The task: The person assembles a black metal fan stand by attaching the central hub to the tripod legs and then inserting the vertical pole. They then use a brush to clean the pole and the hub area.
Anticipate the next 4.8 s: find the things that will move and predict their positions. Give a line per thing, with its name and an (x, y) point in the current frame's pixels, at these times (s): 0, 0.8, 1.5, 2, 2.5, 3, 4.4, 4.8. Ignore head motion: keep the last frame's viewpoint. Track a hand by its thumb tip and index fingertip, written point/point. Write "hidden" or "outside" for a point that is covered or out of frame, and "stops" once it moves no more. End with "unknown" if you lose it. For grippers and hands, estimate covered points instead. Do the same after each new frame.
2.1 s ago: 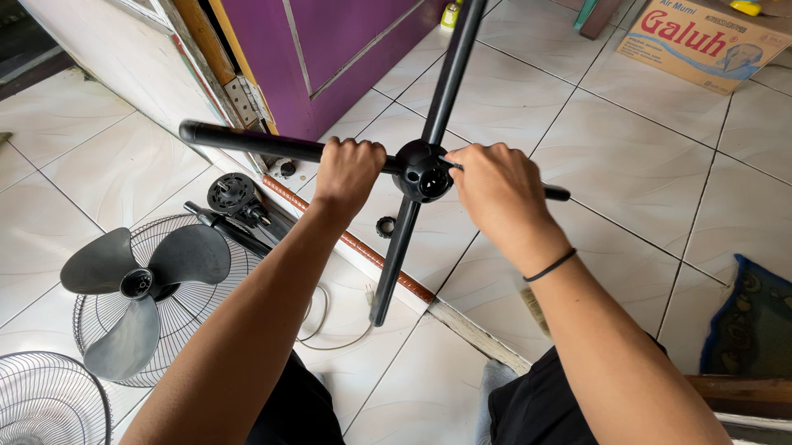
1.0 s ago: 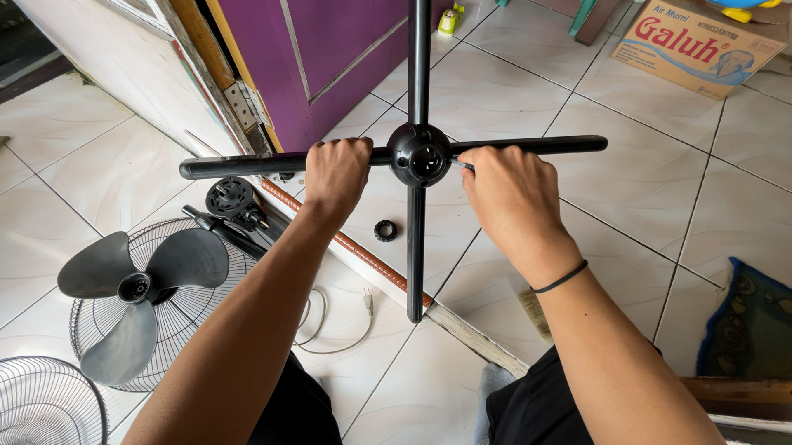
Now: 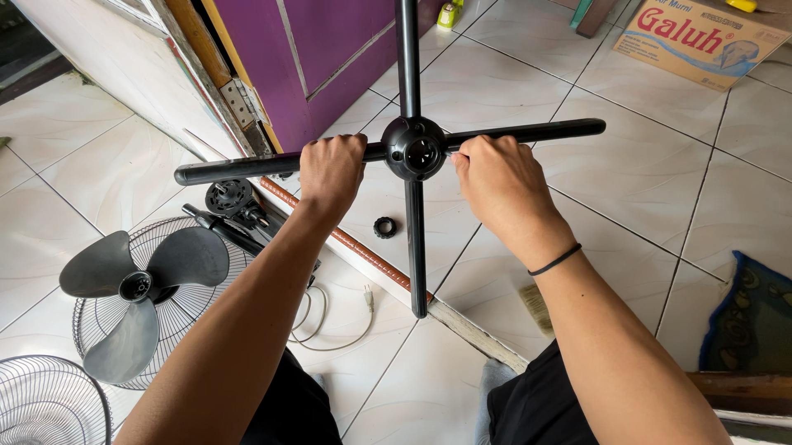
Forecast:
black cross-shaped fan base: (413, 148) (418, 160) (423, 163) (428, 157) (424, 161) (413, 152) (404, 146) (405, 146)
black-handled screwdriver: (455, 155) (449, 162) (417, 174) (422, 170) (437, 169) (480, 160) (465, 158) (460, 159)
left hand: (351, 156)/(348, 160) (356, 162)/(350, 165) (357, 169)/(359, 173) (361, 168)/(364, 170) (361, 165)/(365, 165) (352, 158)/(348, 165) (346, 158)/(341, 159) (346, 156)/(343, 158)
right hand: (456, 159)/(466, 174) (437, 172)/(434, 155) (430, 187)/(433, 181) (425, 183)/(443, 190) (434, 177)/(438, 174) (473, 171)/(473, 157) (450, 160)/(469, 156) (444, 160)/(471, 144)

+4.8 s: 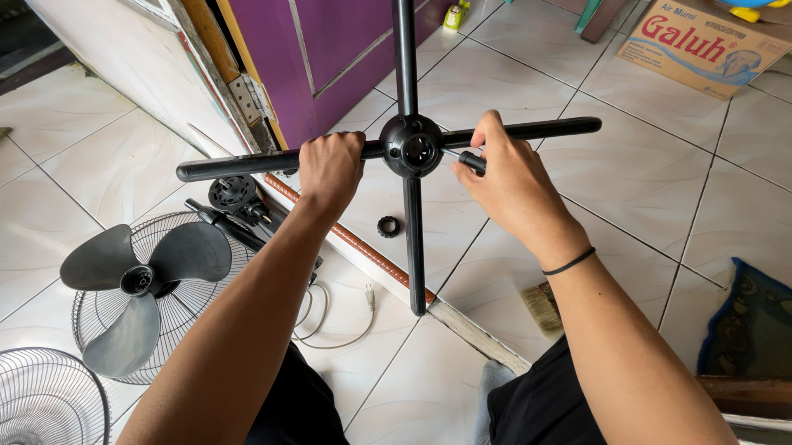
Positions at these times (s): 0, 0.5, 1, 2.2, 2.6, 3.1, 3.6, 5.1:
black-handled screwdriver: (469, 159) (467, 159) (471, 155) (471, 152) (474, 154) (479, 156) (481, 153) (453, 146)
left hand: (352, 154)/(348, 157) (354, 155)/(348, 156) (354, 154)/(347, 156) (324, 138)/(370, 70) (330, 139)/(372, 78) (331, 142)/(369, 80) (332, 141)/(369, 80) (344, 148)/(382, 105)
right hand: (453, 161)/(480, 145) (451, 166)/(475, 151) (461, 158)/(475, 160) (461, 159)/(476, 149) (468, 152)/(485, 164) (462, 157)/(475, 154) (466, 154)/(485, 151) (446, 154)/(455, 149)

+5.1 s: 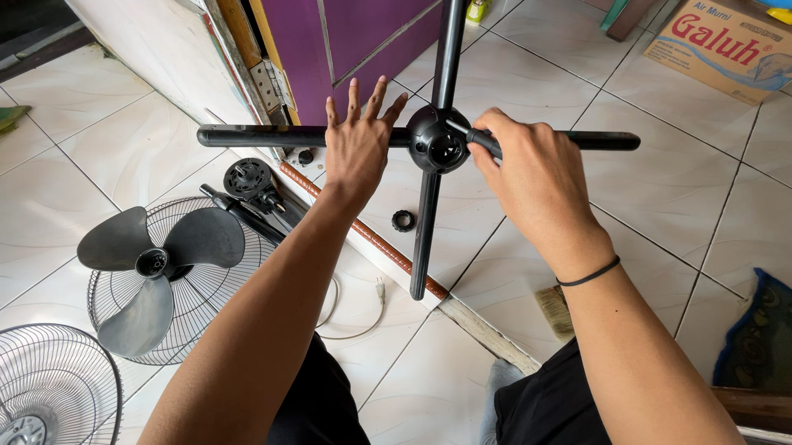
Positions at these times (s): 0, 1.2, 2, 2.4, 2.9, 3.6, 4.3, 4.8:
black cross-shaped fan base: (438, 138) (437, 142) (439, 138) (439, 138) (449, 141) (461, 173) (465, 183) (453, 196)
black-handled screwdriver: (480, 138) (492, 139) (482, 140) (484, 141) (510, 119) (516, 169) (510, 178) (495, 190)
left hand: (364, 137)/(405, 94) (366, 135)/(402, 102) (369, 135)/(400, 101) (371, 134)/(395, 104) (394, 150)/(391, 144) (411, 177)/(406, 171) (414, 189)/(416, 179) (410, 198)/(414, 192)
right hand: (472, 146)/(482, 141) (475, 132)/(495, 144) (477, 140)/(487, 150) (474, 145)/(479, 141) (491, 171)/(509, 119) (505, 186)/(518, 173) (507, 191)/(514, 179) (491, 202)/(498, 190)

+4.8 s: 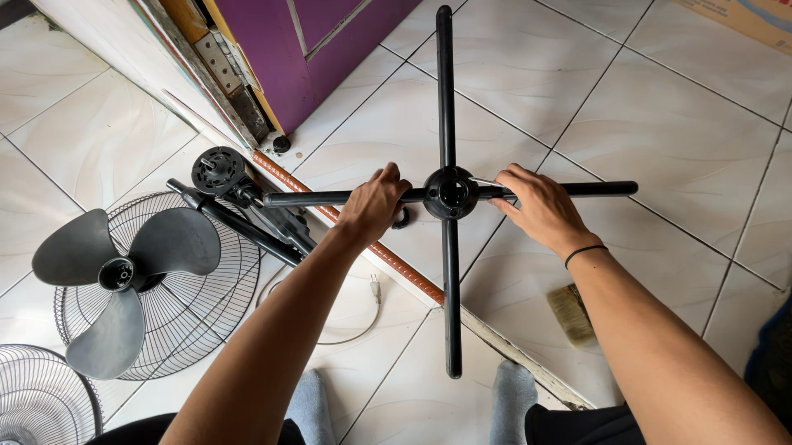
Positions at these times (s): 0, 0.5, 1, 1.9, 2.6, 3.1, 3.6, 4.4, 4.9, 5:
black cross-shaped fan base: (450, 193) (428, 183) (420, 183) (406, 185) stops
black-handled screwdriver: (499, 188) (471, 174) (456, 172) (451, 170) (491, 203) (562, 263) (558, 262) (558, 272) (558, 280) (558, 280)
left hand: (400, 197)/(405, 190) (384, 189)/(386, 185) (372, 195)/(382, 184) (374, 194)/(372, 159) (432, 216)/(428, 174) (487, 242)/(489, 201) (502, 255)/(505, 217) (469, 246)/(470, 206) (429, 240)/(424, 197) (422, 241)/(415, 198)
right hand: (494, 202)/(502, 188) (468, 187)/(472, 171) (455, 185)/(458, 172) (447, 177)/(449, 169) (483, 207)/(489, 190) (553, 250)/(561, 247) (549, 266)/(556, 262) (521, 223)/(519, 216) (477, 209)/(474, 203) (467, 206)/(464, 201)

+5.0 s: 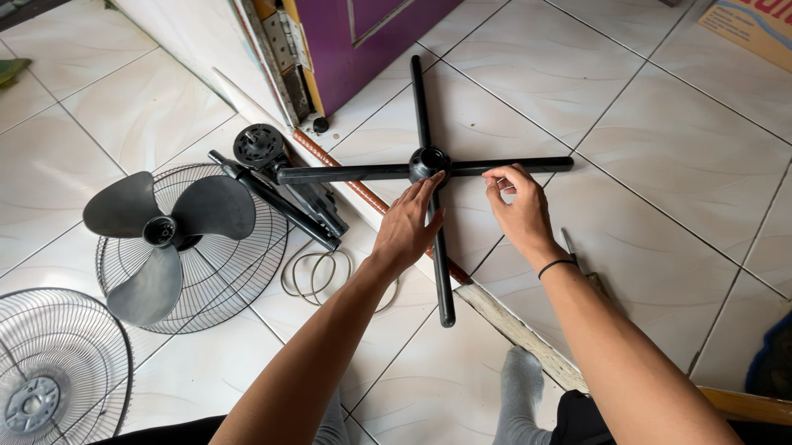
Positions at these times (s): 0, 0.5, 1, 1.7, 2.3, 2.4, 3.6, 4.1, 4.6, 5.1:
black fan pole with collar: (275, 199) (275, 199) (275, 199) (276, 193) (279, 189) (282, 190) (279, 201) (263, 170) (305, 117) (382, 74)
left hand: (442, 213)/(439, 173) (393, 213)/(385, 172) (320, 222)/(302, 187) (291, 233)/(274, 208) (288, 234)/(273, 209) (287, 233)/(272, 209) (291, 230)/(272, 200) (278, 201)/(218, 184) (334, 171)/(304, 153) (410, 126)/(380, 107)
right hand: (489, 182)/(486, 177) (421, 178)/(418, 175) (342, 196)/(341, 194) (316, 239)/(321, 223) (317, 252)/(328, 216) (319, 253)/(331, 225) (320, 263)/(329, 242) (313, 255)/(321, 233) (347, 232)/(361, 210) (420, 173)/(432, 142)

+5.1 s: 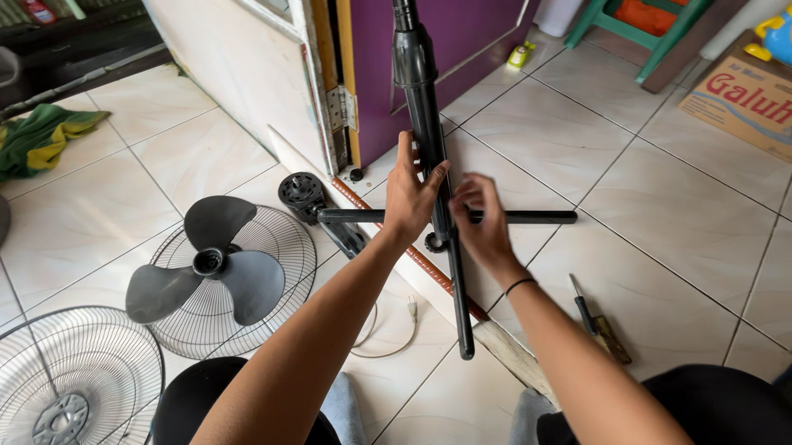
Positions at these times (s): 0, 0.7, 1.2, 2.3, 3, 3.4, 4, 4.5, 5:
black fan pole with collar: (424, 121) (504, 106) (505, 111) (525, 128) (531, 138) (528, 142) (522, 152) stops
left hand: (447, 161)/(424, 145) (499, 160)/(483, 127) (462, 223)/(434, 184) (477, 244)/(452, 217) (476, 252)/(455, 219) (467, 239)/(457, 192) (506, 193)/(496, 166) stops
right hand: (450, 203)/(461, 178) (497, 96)/(525, 52) (497, 94)/(523, 69) (515, 113)/(544, 87) (521, 123)/(550, 100) (519, 126)/(547, 104) (515, 134)/(545, 111) (512, 132)/(541, 109) (509, 130)/(538, 105)

